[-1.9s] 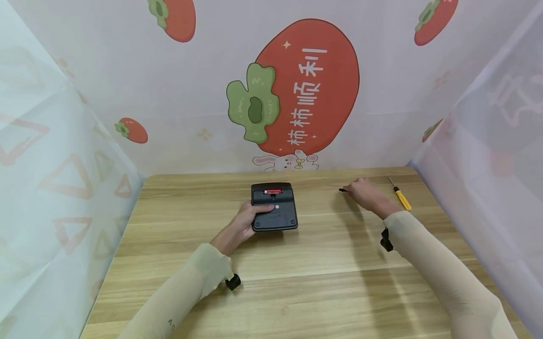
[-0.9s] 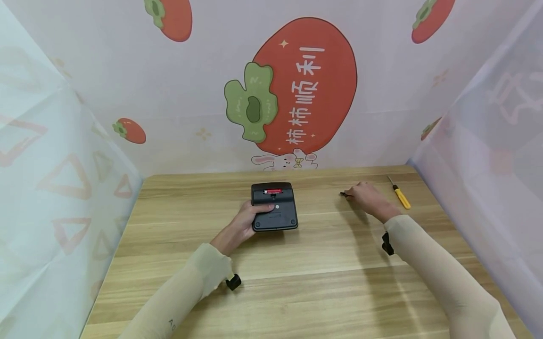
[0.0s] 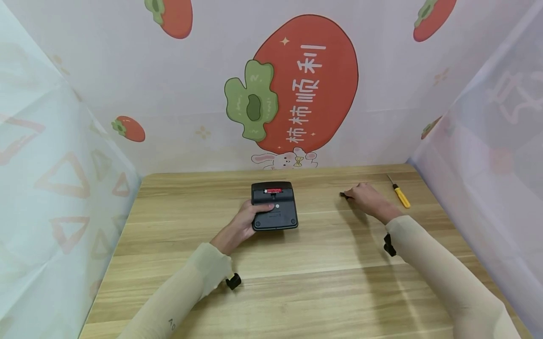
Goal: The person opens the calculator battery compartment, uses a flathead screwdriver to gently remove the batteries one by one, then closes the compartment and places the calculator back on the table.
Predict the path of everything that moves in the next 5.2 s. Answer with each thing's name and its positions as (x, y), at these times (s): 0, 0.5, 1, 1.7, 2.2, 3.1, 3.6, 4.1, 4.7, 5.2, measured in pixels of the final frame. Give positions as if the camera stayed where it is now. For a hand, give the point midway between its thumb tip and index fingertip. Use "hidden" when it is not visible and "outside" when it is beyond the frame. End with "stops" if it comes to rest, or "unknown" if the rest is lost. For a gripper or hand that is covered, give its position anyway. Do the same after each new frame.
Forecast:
right hand: (343, 200) (343, 199) (341, 196) (358, 180) (377, 174) (396, 189) stops

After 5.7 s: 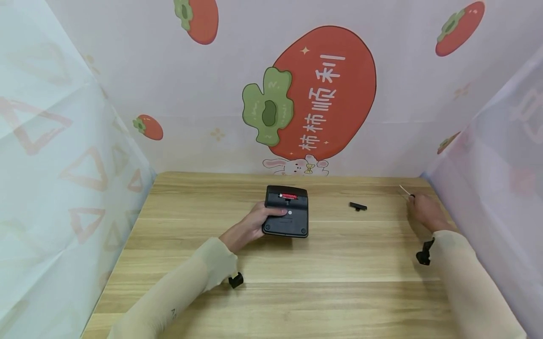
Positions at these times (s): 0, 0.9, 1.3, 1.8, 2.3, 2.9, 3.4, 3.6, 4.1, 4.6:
yellow-handled screwdriver: (412, 197) (392, 187) (381, 187) (365, 184) (352, 185) (341, 188) (337, 191) (334, 192) (329, 192) (324, 197)
right hand: (410, 202) (390, 192) (378, 190) (362, 189) (349, 190) (339, 194) (334, 197) (332, 198) (324, 198) (320, 202)

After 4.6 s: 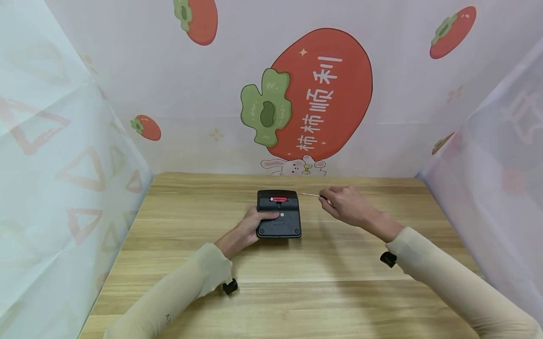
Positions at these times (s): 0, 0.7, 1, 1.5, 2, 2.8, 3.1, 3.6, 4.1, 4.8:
yellow-handled screwdriver: (322, 197) (316, 197) (312, 197) (307, 199) (302, 200) (296, 204) (295, 205) (296, 206) (291, 205) (289, 206)
right hand: (317, 201) (311, 200) (308, 201) (302, 202) (297, 204) (292, 209) (293, 209) (296, 211) (291, 210) (291, 212)

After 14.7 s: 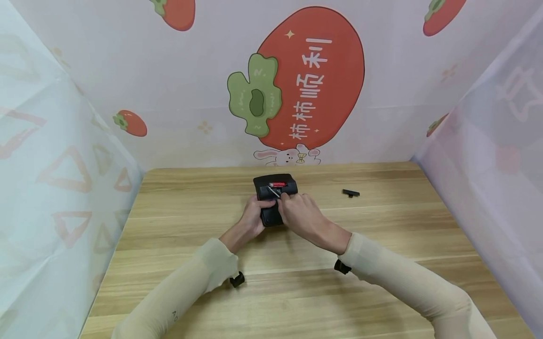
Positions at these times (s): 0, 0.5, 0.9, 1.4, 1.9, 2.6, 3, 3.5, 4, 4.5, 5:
black calculator: (276, 199) (275, 200) (274, 201) (274, 203) (273, 205) (272, 206) (271, 207) (269, 207) stops
yellow-handled screwdriver: (278, 196) (279, 196) (279, 197) (281, 197) (282, 198) (288, 196) (294, 197) (299, 198) (310, 202) (320, 198) (318, 199)
red battery: (277, 185) (276, 186) (276, 187) (276, 189) (277, 190) (278, 189) (278, 189) (313, 233) (350, 281) (350, 281) hidden
left hand: (272, 195) (270, 196) (269, 198) (269, 199) (268, 200) (265, 201) (264, 202) (263, 201) (262, 201) stops
right hand: (278, 203) (278, 203) (279, 204) (279, 204) (280, 204) (287, 203) (293, 202) (298, 205) (308, 208) (316, 200) (314, 200)

